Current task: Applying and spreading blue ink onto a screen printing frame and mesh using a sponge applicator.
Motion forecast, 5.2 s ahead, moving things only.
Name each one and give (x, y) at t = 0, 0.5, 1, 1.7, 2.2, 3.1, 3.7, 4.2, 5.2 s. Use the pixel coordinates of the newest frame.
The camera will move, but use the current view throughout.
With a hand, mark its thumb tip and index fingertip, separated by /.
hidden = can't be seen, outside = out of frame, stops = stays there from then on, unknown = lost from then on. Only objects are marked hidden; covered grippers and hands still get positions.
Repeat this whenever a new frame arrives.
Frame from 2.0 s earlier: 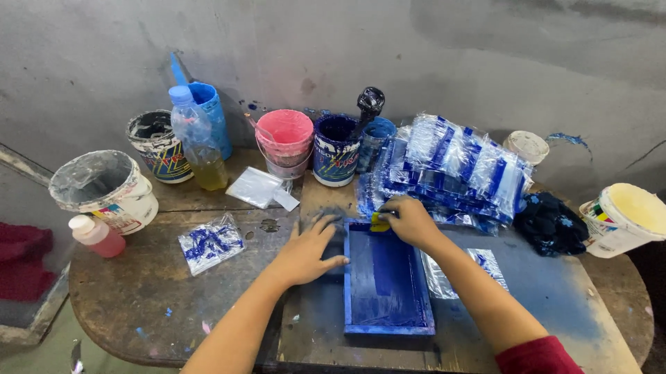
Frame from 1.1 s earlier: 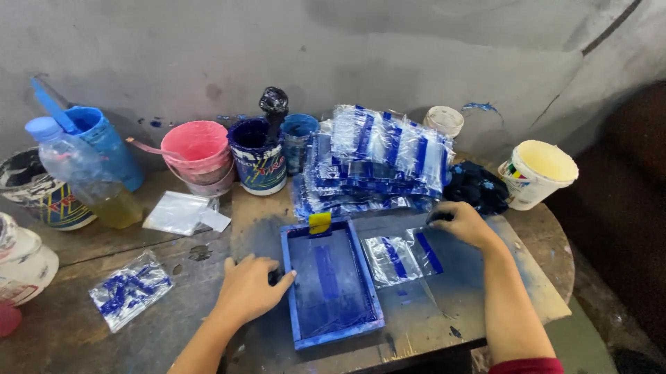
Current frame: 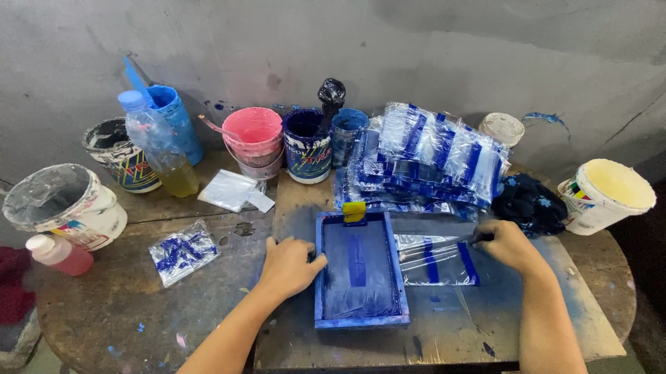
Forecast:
blue screen printing frame: (358, 268) (356, 269) (353, 270) (340, 257) (349, 255) (287, 284) (271, 287) (272, 287) (235, 276)
clear plastic sheet with blue stripes: (432, 261) (432, 265) (433, 263) (411, 259) stops
small ink-smeared plastic bag: (183, 253) (183, 253) (183, 253) (183, 253) (183, 253) (183, 253) (183, 253) (188, 245) (159, 241)
left hand: (327, 250)/(312, 256) (327, 248)/(311, 258) (317, 251)/(296, 265) (309, 239)/(293, 253) (312, 239)/(295, 258) (238, 276)/(218, 295) (216, 280)/(199, 299) (178, 281)/(170, 272) (171, 275)/(168, 272)
right hand: (477, 247)/(468, 238) (477, 246)/(468, 238) (479, 244)/(472, 240) (456, 230)/(453, 220) (406, 266)/(393, 249) (336, 296)/(314, 287) (315, 290)/(295, 288) (308, 293)/(292, 290) (264, 285)/(253, 284)

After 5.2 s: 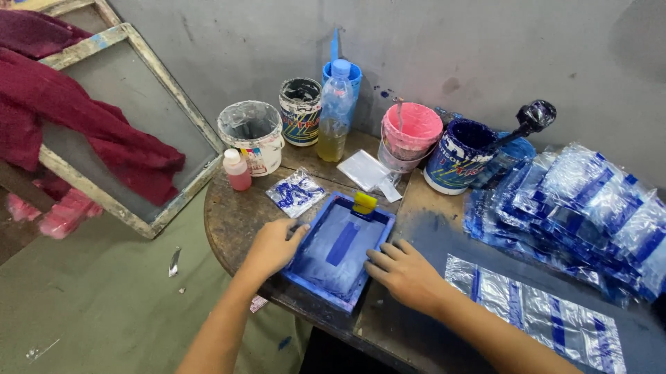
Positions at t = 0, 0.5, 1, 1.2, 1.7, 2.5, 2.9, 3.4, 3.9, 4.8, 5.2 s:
blue screen printing frame: (339, 248) (336, 246) (340, 225) stops
clear plastic sheet with blue stripes: (531, 312) (531, 312) (531, 312) (531, 312) (524, 312) (613, 209) (622, 207) (613, 206) stops
dark ink-stained rag: (660, 314) (660, 314) (660, 314) (660, 314) (660, 314) (660, 314) (660, 314) outside outside outside outside
left hand: (308, 225)/(300, 221) (309, 228)/(300, 223) (425, 259)/(428, 250) (446, 257)/(450, 252) (450, 259)/(448, 253) (563, 147)/(570, 144) (579, 152)/(585, 149) (657, 284)/outside (655, 329)/outside (650, 358)/outside (654, 372)/outside
right hand: (377, 269)/(367, 264) (400, 278)/(386, 268) (602, 300)/(596, 289) (639, 324)/(634, 314) (606, 325)/(605, 309) outside outside outside outside outside outside

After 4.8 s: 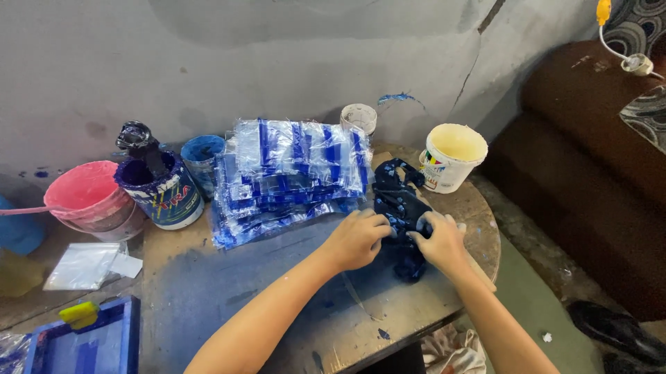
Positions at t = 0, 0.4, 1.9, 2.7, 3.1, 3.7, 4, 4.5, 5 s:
dark ink-stained rag: (400, 213) (401, 212) (391, 198) (398, 212) (394, 212) (402, 207) (401, 207) (397, 224) (390, 217)
left hand: (376, 237)/(389, 233) (383, 244)/(389, 226) (376, 230)/(376, 213) (385, 226)/(377, 225) (382, 230)/(379, 219) (392, 206)/(384, 204) (390, 196)/(389, 200) (386, 229)/(388, 208) (370, 220)/(370, 211)
right hand: (411, 233)/(419, 232) (424, 233)/(426, 227) (398, 224)/(393, 216) (400, 254)/(395, 230) (399, 224)/(397, 218) (410, 222)/(402, 204) (404, 213)/(399, 199) (404, 221)/(400, 220) (394, 225)/(396, 211)

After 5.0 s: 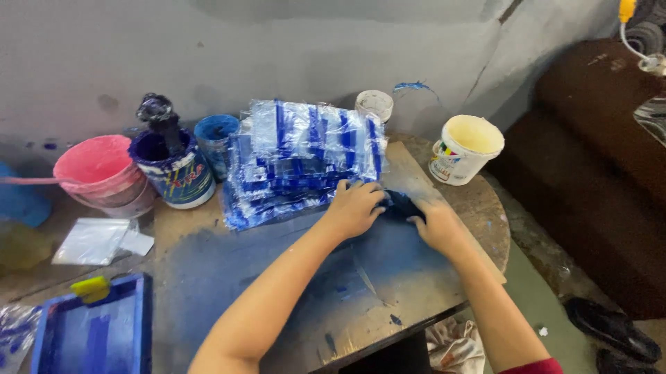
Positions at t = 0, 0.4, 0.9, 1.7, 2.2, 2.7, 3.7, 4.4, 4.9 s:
dark ink-stained rag: (402, 206) (368, 256) (267, 301) (365, 270) (310, 285) (221, 324) (329, 277) (338, 278) (386, 244)
left hand: (383, 208)/(382, 199) (264, 273)/(263, 260) (243, 360)/(208, 307) (243, 348)/(201, 302) (209, 335)/(198, 301) (210, 337)/(202, 304) stops
right hand: (405, 214)/(408, 200) (380, 268)/(375, 247) (290, 314)/(280, 284) (381, 282)/(376, 259) (332, 297)/(319, 268) (238, 336)/(219, 318) (336, 294)/(340, 269) (350, 295)/(351, 263) (391, 259)/(401, 239)

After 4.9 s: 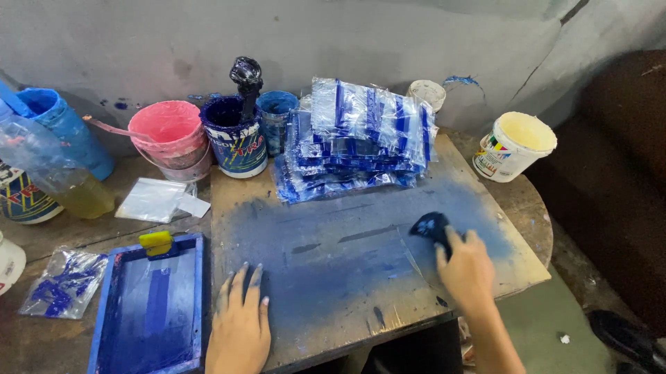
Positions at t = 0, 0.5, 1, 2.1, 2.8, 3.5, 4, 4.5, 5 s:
dark ink-stained rag: (433, 230) (368, 248) (321, 285) (269, 292) (238, 219) (270, 303) (278, 224) (376, 199) (383, 212)
left hand: (264, 298)/(259, 268) (265, 297)/(259, 268) (265, 295)/(257, 268) (248, 302)/(236, 266) (244, 309)/(237, 262) (248, 304)/(238, 262) (254, 298)/(254, 269) (256, 299)/(256, 277) (261, 297)/(259, 274)
right hand: (438, 245)/(448, 226) (380, 258)/(377, 237) (336, 304)/(333, 274) (294, 304)/(272, 278) (257, 223)/(242, 204) (287, 318)/(266, 297) (296, 233)/(288, 211) (391, 205)/(384, 185) (394, 225)/(397, 214)

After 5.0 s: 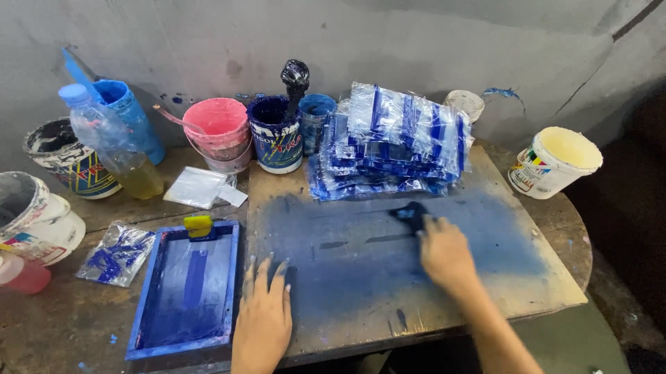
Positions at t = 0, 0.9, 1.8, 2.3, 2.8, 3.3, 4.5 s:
dark ink-stained rag: (411, 216) (413, 246) (323, 234) (327, 225) (478, 207) (310, 242) (272, 233)
left hand: (288, 285)/(287, 264) (286, 285)/(283, 265) (278, 281)/(277, 253) (279, 281)/(278, 258) (275, 293)/(280, 259) (274, 291)/(281, 261) (276, 288)/(277, 245)
right hand: (422, 229)/(425, 219) (424, 266)/(429, 242) (332, 255)/(334, 231) (343, 236)/(337, 212) (488, 221)/(494, 213) (329, 263)/(321, 237) (294, 241)/(281, 221)

